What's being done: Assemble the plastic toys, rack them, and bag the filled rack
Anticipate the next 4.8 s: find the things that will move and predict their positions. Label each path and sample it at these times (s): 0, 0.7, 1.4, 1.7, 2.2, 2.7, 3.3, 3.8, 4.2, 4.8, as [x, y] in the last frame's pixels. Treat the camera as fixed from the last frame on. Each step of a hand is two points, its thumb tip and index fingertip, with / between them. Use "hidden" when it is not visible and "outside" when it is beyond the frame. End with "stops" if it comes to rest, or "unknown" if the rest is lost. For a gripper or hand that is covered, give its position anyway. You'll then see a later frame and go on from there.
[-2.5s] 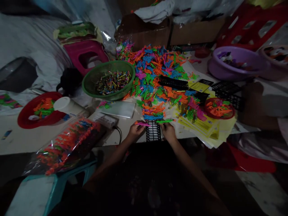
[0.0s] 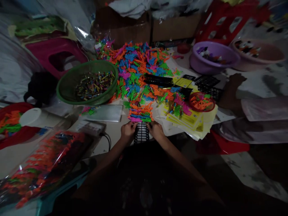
green plastic toy: hidden [177, 116] [149, 137] [130, 130] [135, 125] [135, 123] [135, 123] [135, 120] stops
orange plastic toy: hidden [182, 110] [195, 120] [158, 132] [150, 128] [146, 124] [147, 123] stops
green plastic toy: hidden hidden hidden hidden hidden hidden hidden [163, 99] [154, 133] [134, 133]
left hand: [136, 124]/[135, 125] [166, 123]/[167, 123] [144, 135]/[146, 133] [134, 130]/[133, 129] [137, 126]/[135, 126] [137, 125]/[135, 127] [136, 126]/[135, 127] [144, 137]/[144, 138] [154, 141]/[155, 138] [137, 137]/[136, 136]
right hand: [147, 124]/[147, 124] [179, 115]/[177, 118] [175, 122]/[175, 120] [153, 131]/[151, 129] [151, 127]/[147, 124] [147, 126]/[148, 124] [148, 126]/[147, 124] [159, 104]/[161, 107] [158, 143]/[155, 148] [168, 107]/[171, 108]

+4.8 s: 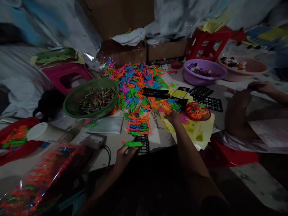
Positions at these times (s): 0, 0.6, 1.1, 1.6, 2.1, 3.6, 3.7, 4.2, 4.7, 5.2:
green plastic toy: [133, 144] [135, 138] [136, 137] [134, 136] [133, 136] [135, 131] stops
orange plastic toy: [166, 110] [157, 144] [151, 137] [147, 136] [145, 136] [146, 131] stops
orange plastic toy: hidden hidden hidden hidden hidden [131, 137] [129, 139] [135, 137] stops
pink plastic toy: hidden hidden hidden hidden hidden [171, 141] [160, 140] [151, 136] [150, 135] [148, 135]
left hand: [136, 149]/[135, 148] [135, 141]/[134, 141] [136, 140]/[135, 141] [136, 139]/[135, 140] [136, 139]/[134, 140] [134, 144]/[133, 141] [133, 142]/[132, 140] [136, 140]/[135, 139] [137, 139]/[135, 139] [137, 138]/[135, 139]
right hand: [165, 117]/[169, 118] [152, 143]/[148, 140] [148, 140]/[147, 135] [147, 139]/[147, 136] [145, 139]/[144, 136] [158, 139]/[156, 137] [152, 138]/[150, 138] [149, 136]/[148, 134] stops

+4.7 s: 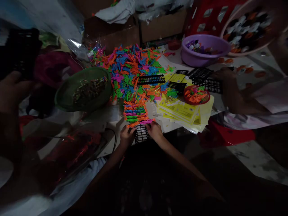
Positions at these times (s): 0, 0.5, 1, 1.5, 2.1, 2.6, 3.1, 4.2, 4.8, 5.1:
blue plastic toy: hidden hidden hidden hidden hidden [155, 130] [120, 127] [135, 127] stops
green plastic toy: hidden hidden hidden hidden [169, 101] [150, 140] [166, 118] [147, 125] stops
left hand: [134, 128]/[133, 128] [134, 126]/[133, 127] [135, 126]/[134, 128] [135, 127]/[134, 128] [142, 135]/[143, 135] [152, 140]/[152, 139] [125, 133]/[128, 129] [132, 130]/[131, 128] stops
right hand: [146, 124]/[146, 122] [145, 124]/[146, 122] [145, 124]/[146, 123] [152, 117]/[151, 117] [167, 107]/[166, 112] [154, 138]/[154, 137] [161, 125]/[159, 127] [147, 127]/[146, 125] [148, 127]/[147, 124] [148, 127]/[148, 128]

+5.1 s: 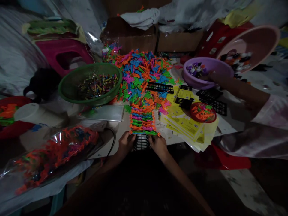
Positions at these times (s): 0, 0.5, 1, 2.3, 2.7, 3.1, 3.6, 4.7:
orange plastic toy: hidden hidden hidden hidden [113, 123] [133, 140] [135, 137] [134, 135]
orange plastic toy: hidden hidden hidden [180, 110] [183, 141] [152, 137] [152, 136] [151, 134]
right hand: [150, 135]/[150, 136] [150, 135]/[149, 132] [148, 133]/[148, 133] [173, 121]/[170, 125] [162, 142]/[160, 142] [150, 139]/[148, 135] [150, 138]/[148, 134] [148, 137]/[148, 137]

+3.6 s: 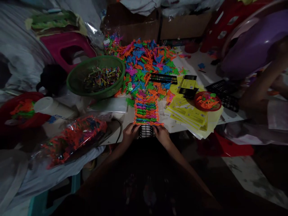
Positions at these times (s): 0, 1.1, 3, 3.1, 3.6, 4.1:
black plastic toy rack: [147, 116] [146, 116] [152, 115] [152, 116] [161, 108] [161, 108]
orange plastic toy: [140, 124] [140, 123] [147, 124] stops
orange plastic toy: hidden hidden hidden [169, 94] [145, 127] [144, 132]
left hand: [139, 126]/[138, 125] [140, 125]/[139, 126] [147, 133]/[146, 132] [146, 134]/[144, 135] [148, 135]/[149, 132] [145, 135]/[147, 133]

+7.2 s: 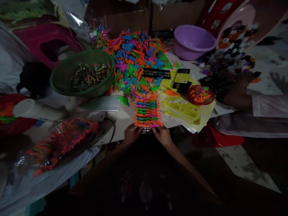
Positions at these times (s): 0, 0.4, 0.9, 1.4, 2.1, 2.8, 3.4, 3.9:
green plastic toy: hidden hidden hidden hidden hidden [127, 126] [137, 135] [140, 137]
blue plastic toy: hidden hidden hidden [169, 77] [173, 95] [179, 118] [174, 128] [162, 135]
left hand: [142, 127]/[139, 128] [142, 127]/[140, 129] [133, 124]/[134, 120] [132, 125]/[134, 121] [130, 123]/[131, 119] [129, 133]/[130, 132] [136, 133]/[138, 130] [138, 135]/[140, 131]
right hand: [153, 127]/[153, 124] [153, 128]/[152, 125] [160, 89]/[162, 94] [160, 81]/[162, 84] unknown

